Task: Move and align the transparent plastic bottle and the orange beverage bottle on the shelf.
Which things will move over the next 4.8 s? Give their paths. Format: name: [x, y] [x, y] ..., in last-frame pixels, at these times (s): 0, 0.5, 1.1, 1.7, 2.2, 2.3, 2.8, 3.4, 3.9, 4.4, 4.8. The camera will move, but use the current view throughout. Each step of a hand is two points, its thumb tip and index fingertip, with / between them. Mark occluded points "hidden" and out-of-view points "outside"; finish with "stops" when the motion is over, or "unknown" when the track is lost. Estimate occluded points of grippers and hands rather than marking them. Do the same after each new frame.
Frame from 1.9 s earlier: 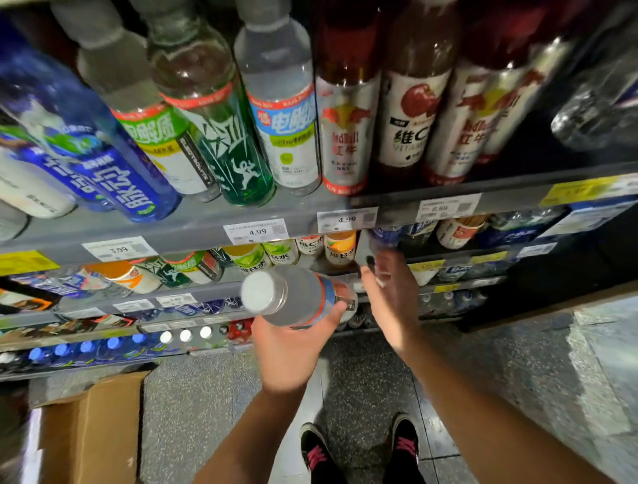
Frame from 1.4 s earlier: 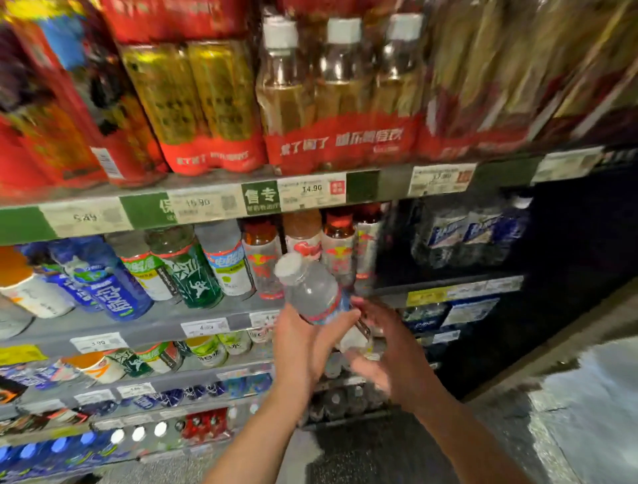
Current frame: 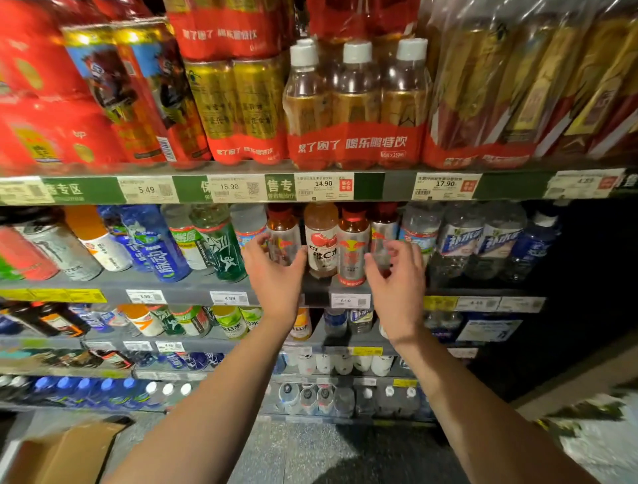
clear electrolyte bottle with blue and white label: [420, 233] [420, 233] [420, 233] [420, 233] [420, 233] [420, 233] [420, 233] [420, 231] [421, 252] [284, 250] [282, 239]
silver Red Bull bottle with red cap: [283, 237] [289, 224] [253, 259] [268, 248] [322, 233] [324, 233] [320, 236] stops
peach-orange vitamin C drink bottle: [322, 239] [320, 230] [315, 236] [337, 254] [390, 277] [390, 278] [378, 271] [305, 273] [269, 278] [212, 269] [206, 272]
left hand: [305, 247]/[273, 236] [299, 239]/[277, 228] [273, 264]/[249, 241] [282, 252]/[266, 228] [345, 245]/[320, 239] [352, 252]/[317, 237] [383, 304]/[368, 250] [330, 270]/[299, 258] [287, 276]/[259, 263] [220, 269]/[196, 254] [208, 279]/[188, 252]
right hand: [368, 254]/[384, 245] [309, 239]/[332, 214] [292, 226]/[317, 224] [304, 251]/[347, 238] [364, 277]/[406, 260] [366, 279]/[406, 260] [355, 271]/[384, 250] [398, 231]/[444, 221] [394, 257]/[434, 235] [256, 258]/[294, 230] [255, 235]/[300, 222]

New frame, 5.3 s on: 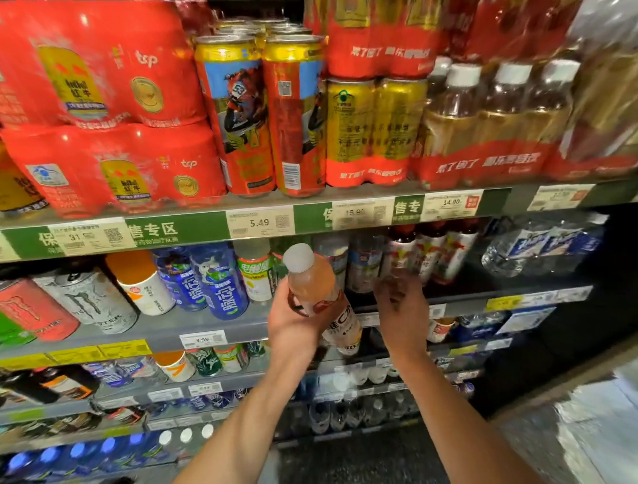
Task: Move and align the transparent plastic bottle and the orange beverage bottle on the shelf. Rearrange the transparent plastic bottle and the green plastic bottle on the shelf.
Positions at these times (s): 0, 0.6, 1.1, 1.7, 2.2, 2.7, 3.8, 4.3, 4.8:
peach-orange vitamin C drink bottle: [322, 299] [485, 268] [472, 248] [478, 247] [478, 247] [478, 247] [478, 247] [468, 238] [461, 248]
clear bottle with dark blue label: [384, 334] [384, 334] [384, 334] [384, 334] [384, 334] [381, 331] [474, 343] [540, 307] [530, 289]
left hand: [341, 306]/[312, 277] [457, 276]/[433, 259] [408, 264]/[388, 252] [373, 322]/[368, 312] [374, 354]/[353, 343] [364, 329]/[340, 323] [424, 349]/[414, 337] [526, 245]/[497, 227] [530, 229]/[503, 224]
right hand: [374, 283]/[389, 272] [472, 297]/[496, 275] [465, 264]/[490, 247] [471, 307]/[479, 298] [405, 348]/[412, 345] [370, 329]/[396, 322] [463, 353]/[498, 341] [552, 315]/[584, 298] [559, 299]/[582, 277]

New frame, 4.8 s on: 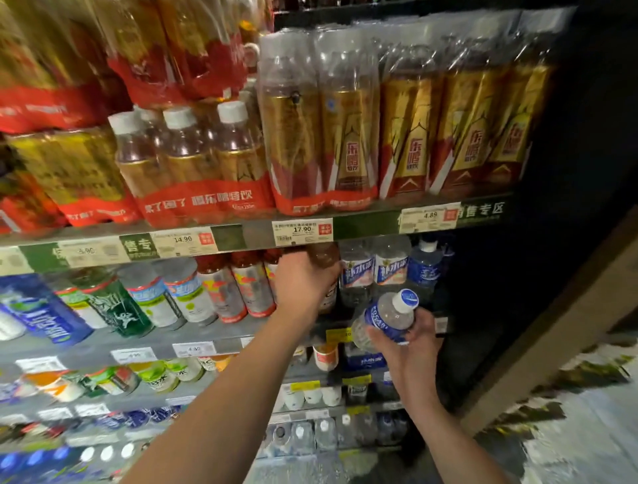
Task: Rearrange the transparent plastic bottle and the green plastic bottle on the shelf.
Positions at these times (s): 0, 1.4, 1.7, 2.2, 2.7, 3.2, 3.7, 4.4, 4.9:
peach-orange vitamin C drink bottle: [324, 274] [239, 366] [248, 396] [275, 368] [262, 353] [289, 382] [276, 388] [225, 359] [218, 360]
clear bottle with dark blue label: [384, 319] [307, 284] stops
orange vitamin B drink bottle: [221, 364] [221, 364] [221, 364] [221, 364] [231, 355] [237, 351] [268, 356] stops
left hand: [340, 259]/[321, 253] [229, 375]/[204, 343] [244, 421]/[229, 374] [232, 378]/[215, 366] [239, 374]/[223, 364] [251, 359]/[233, 354] [263, 368]/[247, 356] [171, 376]/[150, 367] [165, 383]/[145, 373]
right hand: [370, 335]/[397, 311] [219, 414]/[254, 361] [234, 437]/[254, 400] [250, 381]/[270, 364] [235, 363]/[266, 342] [261, 397]/[293, 382] [252, 400]/[282, 390] [213, 366]/[242, 346] [216, 368]/[248, 349]

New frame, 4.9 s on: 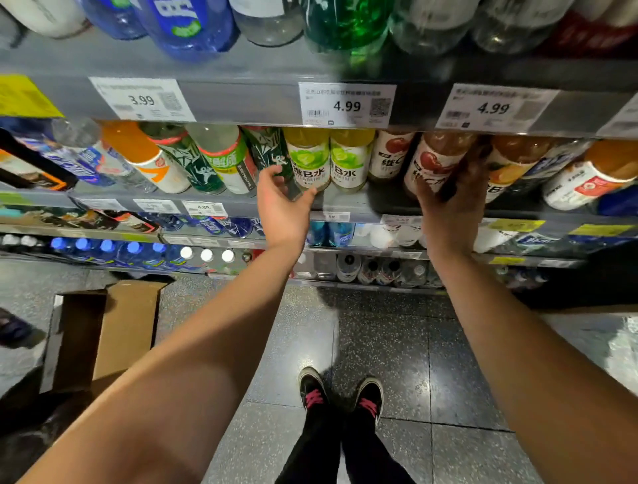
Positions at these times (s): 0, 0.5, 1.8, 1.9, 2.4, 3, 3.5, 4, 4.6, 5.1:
clear electrolyte bottle with green label: [225, 157] [225, 157] [252, 194] [276, 182] [444, 158] [521, 201] [533, 103] outside outside outside
green plastic bottle: [345, 24] [345, 24] [345, 24] [345, 24] [345, 24] outside outside [45, 62] outside outside
blue plastic bottle with blue cap: [184, 26] [184, 26] [184, 26] [184, 26] [184, 26] [184, 26] [184, 26] [184, 26] [184, 26] outside
left hand: [318, 188]/[284, 170] [207, 180]/[177, 174] [154, 171]/[132, 161] [143, 152]/[111, 140] outside outside outside outside outside outside
right hand: [415, 177]/[465, 155] [248, 198]/[269, 178] [151, 196]/[232, 158] [173, 197]/[225, 147] [345, 139]/[484, 67] [576, 217]/outside unknown

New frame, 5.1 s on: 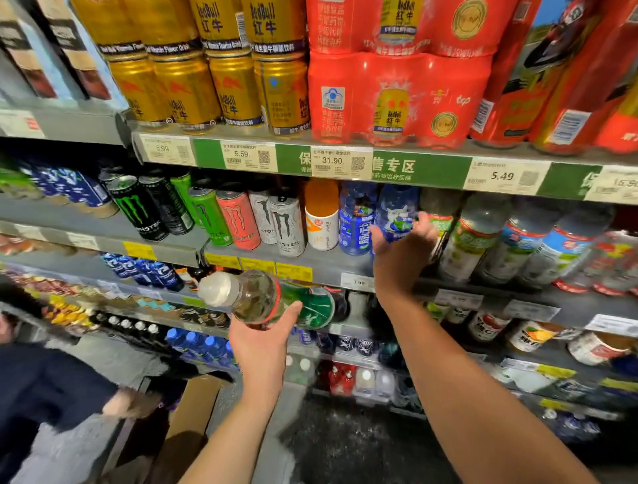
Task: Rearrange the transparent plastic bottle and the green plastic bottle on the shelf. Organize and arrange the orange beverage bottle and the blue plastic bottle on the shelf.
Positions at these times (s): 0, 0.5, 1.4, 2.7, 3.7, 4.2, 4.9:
green plastic bottle: [274, 300] [253, 314] [350, 308] [345, 295] stops
blue plastic bottle with blue cap: [396, 215] [390, 237] [433, 392] [393, 389] [379, 387] [325, 319] [312, 285]
orange beverage bottle with white label: [310, 295] [310, 295] [310, 295] [308, 292] [307, 288] [253, 319] [228, 329]
left hand: [297, 302]/[261, 291] [272, 321]/[239, 305] [362, 313]/[342, 306] [322, 307]/[295, 301] [322, 298]/[301, 287] [277, 317]/[266, 319] [254, 336]/[237, 325]
right hand: [371, 226]/[415, 222] [363, 248]/[402, 231] [405, 385]/[422, 379] [367, 394]/[378, 387] [352, 394]/[368, 383] [307, 321]/[320, 316] [292, 288]/[331, 280]

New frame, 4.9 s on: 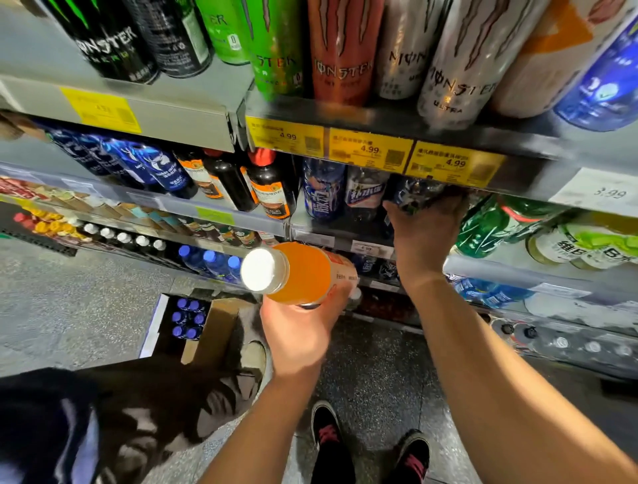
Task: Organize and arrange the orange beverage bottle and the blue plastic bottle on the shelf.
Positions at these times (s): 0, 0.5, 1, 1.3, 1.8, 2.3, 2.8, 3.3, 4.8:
blue plastic bottle with blue cap: [419, 197] [419, 211] stops
orange beverage bottle with white label: [301, 274] [236, 277] [226, 287] [247, 274] outside outside outside outside hidden
transparent bottle with blue logo label: [366, 192] [366, 189] [367, 192] [382, 224] outside hidden outside outside outside
left hand: [343, 285]/[314, 267] [295, 281]/[249, 257] [290, 300]/[244, 274] [309, 288]/[273, 262] outside/[597, 186] outside outside outside outside
right hand: [386, 200]/[455, 188] [343, 197]/[393, 189] [336, 205]/[394, 191] [348, 235]/[407, 221] [623, 347]/outside unknown

